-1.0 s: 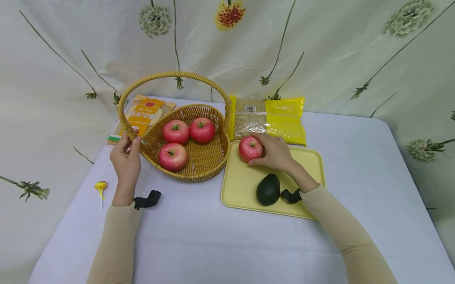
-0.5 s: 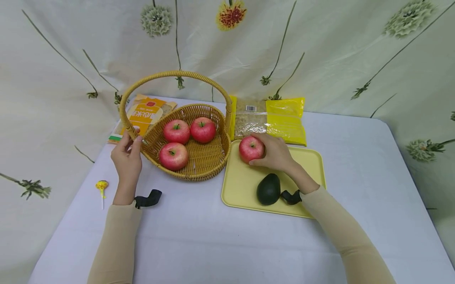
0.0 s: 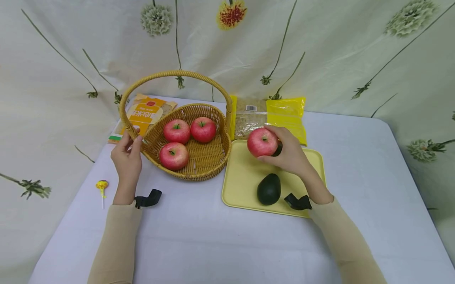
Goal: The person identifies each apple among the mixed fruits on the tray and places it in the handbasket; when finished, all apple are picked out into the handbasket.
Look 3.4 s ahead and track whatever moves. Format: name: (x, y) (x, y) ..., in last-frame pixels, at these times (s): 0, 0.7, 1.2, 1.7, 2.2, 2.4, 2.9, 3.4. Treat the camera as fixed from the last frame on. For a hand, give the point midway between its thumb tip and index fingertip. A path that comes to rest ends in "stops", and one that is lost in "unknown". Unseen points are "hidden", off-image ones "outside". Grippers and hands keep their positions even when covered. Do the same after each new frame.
red apple: (262, 143) (241, 144) (210, 143) (202, 145) (200, 152) stops
right hand: (252, 143) (230, 143) (199, 142) (192, 145) (191, 150) stops

